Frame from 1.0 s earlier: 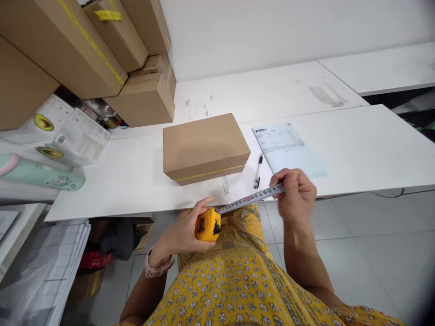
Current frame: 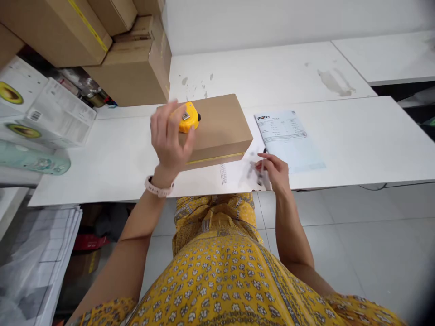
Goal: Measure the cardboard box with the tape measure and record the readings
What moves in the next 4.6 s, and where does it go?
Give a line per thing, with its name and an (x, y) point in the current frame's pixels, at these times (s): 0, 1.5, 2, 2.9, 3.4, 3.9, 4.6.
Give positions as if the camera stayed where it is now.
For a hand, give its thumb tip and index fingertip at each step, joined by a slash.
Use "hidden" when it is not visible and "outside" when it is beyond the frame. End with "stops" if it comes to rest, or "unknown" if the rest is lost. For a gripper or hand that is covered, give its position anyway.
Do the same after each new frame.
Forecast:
black and clear pen: (262, 167) (250, 181) stops
left hand: (198, 137)/(191, 121) (219, 193)/(224, 188) stops
right hand: (263, 161)/(259, 157) (227, 181)/(233, 187) stops

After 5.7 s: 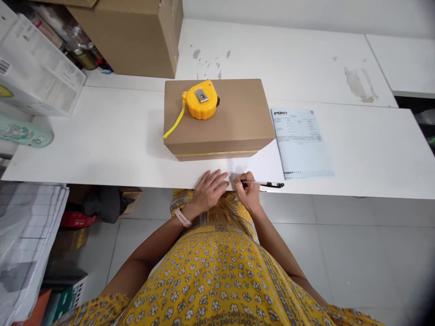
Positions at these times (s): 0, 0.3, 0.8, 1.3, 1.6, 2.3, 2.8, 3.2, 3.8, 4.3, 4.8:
yellow tape measure: (202, 100) (202, 100) (202, 100) (202, 100) (202, 100) (202, 100) (202, 100) (198, 101) (135, 104) (162, 108) (221, 132)
small cardboard box with yellow tape: (218, 120) (218, 120) (218, 120) (218, 120) (218, 120) (218, 120) (218, 120) (218, 120) (169, 132) (191, 135) (191, 137)
black and clear pen: (262, 184) (262, 184) (268, 183) (263, 185) (263, 184) (286, 185) (287, 158) (294, 158) stops
left hand: (223, 189)/(229, 184) (223, 189)/(229, 184) (223, 189)/(229, 184) (223, 189)/(228, 184) (223, 189)/(229, 184) (223, 189)/(228, 184) (218, 187)/(224, 179) (206, 118)/(184, 80) (154, 117)/(132, 103) (180, 123)/(159, 106) (220, 140)/(221, 136)
right hand: (236, 178)/(241, 185) (237, 178)/(241, 184) (239, 178)/(243, 184) (238, 178)/(242, 184) (238, 178)/(242, 184) (268, 163)/(265, 163) (299, 155)/(297, 139) (284, 142)/(278, 132) (210, 165)/(226, 133) (240, 164)/(244, 141) (255, 104)/(234, 126)

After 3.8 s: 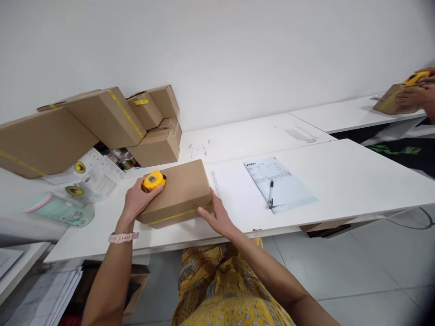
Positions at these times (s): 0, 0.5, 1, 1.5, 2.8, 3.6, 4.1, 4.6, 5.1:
yellow tape measure: (154, 181) (168, 180) (191, 184) (140, 183) (124, 205) (128, 202) (128, 201) (128, 202) (147, 255)
small cardboard box with yellow tape: (174, 194) (189, 193) stops
left hand: (164, 186)/(153, 181) (177, 186)/(167, 179) (188, 187)/(196, 186) (137, 179)/(150, 180) (119, 202)/(135, 199) (120, 199)/(136, 198) (122, 199)/(137, 197) (122, 199)/(138, 197) (145, 268)/(152, 231)
right hand: (199, 209)/(209, 186) (220, 204)/(223, 188) (198, 170)/(199, 180) (212, 170)/(218, 173) (205, 174)/(204, 176) (206, 173)/(204, 174) (205, 174)/(204, 174) (204, 176)/(206, 177) (192, 158)/(197, 164)

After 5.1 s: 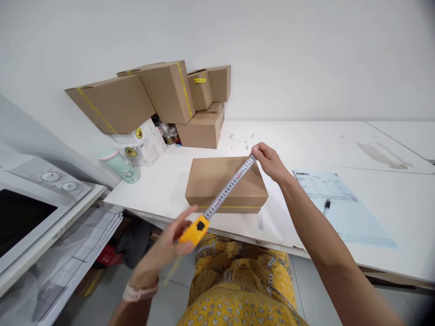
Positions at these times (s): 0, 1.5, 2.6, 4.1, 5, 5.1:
yellow tape measure: (195, 232) (238, 232) (187, 198) (230, 246) (226, 245) (226, 245)
small cardboard box with yellow tape: (226, 184) (226, 184) (228, 179) (226, 175) stops
left hand: (194, 244)/(197, 210) (238, 227)/(243, 221) (189, 204)/(184, 187) (234, 257)/(237, 229) (225, 257)/(230, 229) (225, 257)/(230, 229)
right hand: (252, 150)/(254, 157) (228, 153)/(237, 162) (254, 157)/(255, 159) (245, 154)/(231, 151) stops

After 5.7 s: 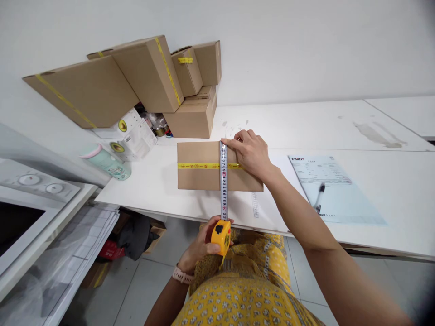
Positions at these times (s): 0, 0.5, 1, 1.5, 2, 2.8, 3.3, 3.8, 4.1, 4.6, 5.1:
yellow tape measure: (220, 237) (216, 240) (186, 261) (221, 261) (227, 220) (215, 153) (227, 133) (254, 126) stops
small cardboard box with yellow tape: (218, 167) (219, 166) (216, 178) (220, 178) (220, 178) (223, 157) (231, 143) (254, 136) stops
black and clear pen: (319, 197) (319, 197) (319, 197) (319, 197) (319, 197) (320, 193) (321, 205) (300, 201) (296, 197) (311, 203) (264, 166)
white spiral notebook: (270, 201) (270, 201) (270, 201) (270, 201) (270, 201) (270, 195) (269, 202) (253, 201) (251, 196) (259, 202) (254, 202)
light blue printed booklet: (333, 188) (333, 188) (333, 188) (333, 188) (333, 188) (333, 190) (339, 204) (317, 203) (312, 199) stops
left hand: (220, 250)/(225, 222) (209, 254)/(218, 223) (168, 280)/(198, 238) (217, 282)/(229, 238) (228, 231)/(227, 201) (219, 157)/(216, 146) (232, 138)/(230, 128) (257, 130)/(256, 121) (258, 130)/(257, 120) (261, 205)/(265, 188) (229, 165)/(234, 164)
right hand: (236, 143)/(222, 140) (235, 145)/(222, 139) (231, 199)/(222, 187) (314, 187)/(305, 175) (289, 213)/(284, 206) (295, 197)/(303, 188) (294, 211)/(300, 201) (277, 211)/(282, 199) (277, 206)/(277, 194) (309, 196)/(304, 189) (260, 155)/(251, 164)

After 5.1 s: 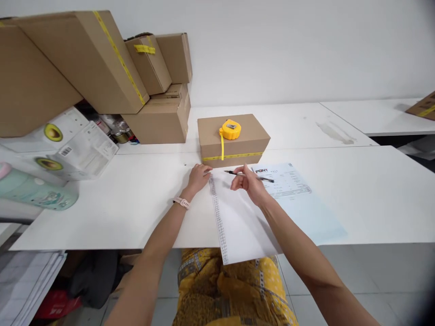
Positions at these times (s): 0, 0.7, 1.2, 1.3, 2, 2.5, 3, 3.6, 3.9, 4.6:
black and clear pen: (249, 176) (234, 165) (230, 158) (232, 160) (231, 163) (229, 163) (229, 163) (231, 162) (231, 163) (235, 161)
right hand: (244, 163)/(235, 173) (215, 166)/(220, 170) (218, 167)/(221, 170) (218, 167)/(220, 170) (218, 169)/(222, 172) (217, 169)/(221, 173) (217, 169)/(222, 173) (218, 169)/(222, 173) (218, 169)/(222, 173) (221, 167)/(225, 170)

